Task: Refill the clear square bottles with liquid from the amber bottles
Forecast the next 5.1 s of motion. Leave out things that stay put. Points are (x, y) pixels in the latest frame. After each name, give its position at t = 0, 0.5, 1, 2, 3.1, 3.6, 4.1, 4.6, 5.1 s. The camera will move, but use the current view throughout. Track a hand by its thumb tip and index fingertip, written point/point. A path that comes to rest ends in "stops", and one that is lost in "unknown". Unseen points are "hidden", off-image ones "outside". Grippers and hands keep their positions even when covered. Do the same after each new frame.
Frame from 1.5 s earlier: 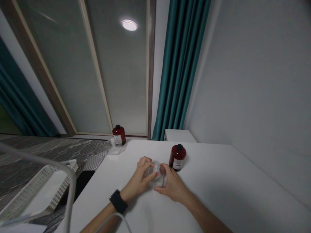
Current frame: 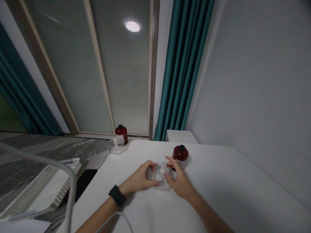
white pump dispenser top: (163, 168) (164, 168) (164, 168) (165, 168) (174, 163) (174, 162) (177, 162) (177, 161) (167, 169)
left hand: (159, 184)/(156, 170) (159, 185)/(157, 170) (159, 185)/(157, 170) (158, 185)/(156, 171) (158, 185)/(157, 171) (158, 185)/(157, 171) (157, 185)/(156, 171) (157, 184)/(156, 171) (159, 181)/(158, 160)
right hand: (167, 174)/(165, 159) (162, 174)/(165, 156) (164, 175)/(165, 157) (163, 176)/(166, 156) (172, 166)/(177, 153) (172, 165)/(178, 152) (175, 163)/(180, 152) (176, 163)/(182, 152) (166, 170)/(172, 165)

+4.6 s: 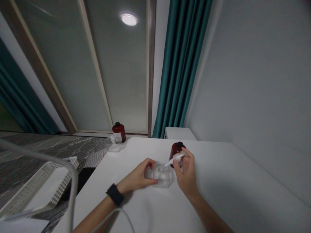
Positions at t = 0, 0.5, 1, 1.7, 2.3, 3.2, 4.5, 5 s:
clear square bottle: (160, 175) (161, 176) (161, 176) (161, 176) (161, 176) (161, 176) (161, 173) (152, 157)
white pump dispenser top: (176, 158) (166, 165) (161, 169) (143, 158) (144, 158) (142, 156) (136, 156) (136, 156)
left hand: (156, 181)/(155, 168) (158, 178)/(156, 157) (157, 173)/(160, 168) (141, 162)/(143, 158) (141, 162)/(142, 156) (139, 158)/(139, 157) (158, 178)/(160, 163) (147, 160)/(146, 151)
right hand: (175, 159)/(181, 149) (165, 167)/(171, 161) (159, 172)/(164, 165) (161, 177)/(161, 157) (161, 177)/(161, 157) (159, 177)/(162, 156) (182, 160)/(181, 150) (178, 154)/(182, 145)

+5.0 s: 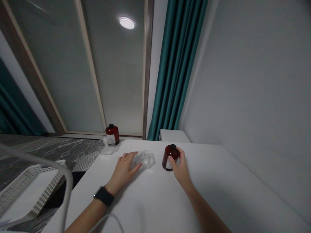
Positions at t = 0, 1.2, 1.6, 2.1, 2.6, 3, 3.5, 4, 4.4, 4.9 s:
amber bottle with white label: (171, 159) (147, 180) (147, 181) (152, 177) stops
black bottle cap: (173, 147) (148, 168) (149, 168) (154, 164) (155, 163) stops
left hand: (139, 163)/(139, 154) (148, 170)/(153, 165) (149, 169)/(151, 166) (147, 169)/(147, 167) (148, 171)/(150, 165) stops
right hand: (170, 156)/(175, 147) (151, 183)/(156, 158) (149, 184)/(155, 158) (153, 180)/(158, 157) (169, 164)/(164, 154) (167, 168)/(162, 156) (163, 172)/(156, 161) (163, 171)/(158, 160) stops

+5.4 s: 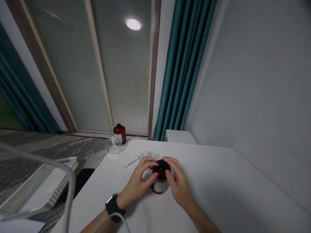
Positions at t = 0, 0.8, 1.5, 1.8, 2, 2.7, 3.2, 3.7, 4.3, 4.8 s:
black bottle cap: (162, 163) (163, 164) (170, 161) (170, 161) (172, 162) (180, 162) stops
left hand: (156, 173)/(160, 166) (156, 172)/(160, 166) (156, 173)/(159, 167) (156, 172)/(159, 167) (156, 172)/(159, 167) (151, 169)/(156, 166) (151, 168)/(156, 167) (150, 168)/(155, 167) (149, 168)/(154, 170) (153, 174)/(159, 172)
right hand: (166, 170)/(162, 160) (163, 168)/(161, 160) (172, 164)/(174, 161) (171, 164)/(171, 159) (173, 164)/(170, 161) (180, 163)/(177, 156) (181, 163)/(177, 155) (180, 161)/(177, 155) (162, 172)/(166, 158) (172, 167)/(168, 160)

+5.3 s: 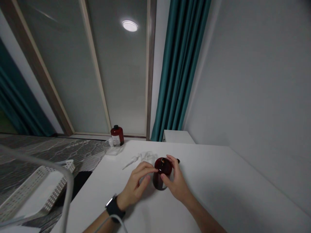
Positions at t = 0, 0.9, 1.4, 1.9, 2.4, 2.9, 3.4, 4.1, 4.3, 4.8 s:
clear square bottle: (149, 159) (147, 161) (148, 163) (148, 169) (148, 172) (148, 172) (148, 169) (149, 173) (151, 177) (157, 184)
amber bottle with white label: (162, 174) (162, 173) (164, 172) (165, 173) (165, 173) (165, 172) (165, 171) (167, 173) (170, 177) (177, 186)
left hand: (151, 176)/(159, 172) (147, 165)/(143, 151) (148, 169)/(143, 153) (150, 179)/(148, 156) (151, 184)/(148, 161) (153, 184)/(148, 161) (151, 178)/(147, 157) (151, 184)/(149, 159) (154, 190)/(153, 163) (160, 199)/(159, 169)
right hand: (162, 173)/(167, 157) (158, 176)/(165, 157) (161, 173)/(167, 156) (162, 173)/(167, 158) (159, 175)/(167, 159) (160, 176)/(167, 156) (158, 176)/(166, 157) (163, 180)/(165, 158) (165, 184)/(165, 162) (174, 196)/(166, 173)

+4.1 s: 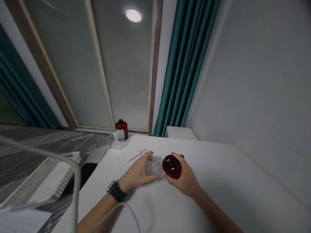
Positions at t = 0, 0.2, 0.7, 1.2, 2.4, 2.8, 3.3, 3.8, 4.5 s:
clear square bottle: (154, 167) (157, 171) (162, 177) (163, 181) (163, 180) (159, 172) (159, 170) (163, 181) (166, 183)
amber bottle with white label: (172, 168) (174, 172) (182, 181) (183, 186) (190, 183) (187, 186) (185, 187) (186, 186) (186, 185)
left hand: (156, 177)/(154, 154) (159, 183)/(158, 157) (165, 192)/(164, 164) (166, 196)/(166, 165) (163, 190)/(161, 171) (161, 180)/(158, 160) (162, 177)/(158, 159) (166, 192)/(168, 169) (165, 196)/(170, 171)
right hand: (167, 174)/(170, 153) (170, 178)/(170, 157) (178, 190)/(171, 168) (183, 196)/(171, 174) (185, 189)/(178, 163) (182, 192)/(179, 162) (180, 195)/(177, 163) (185, 198)/(171, 173) (185, 198)/(168, 173)

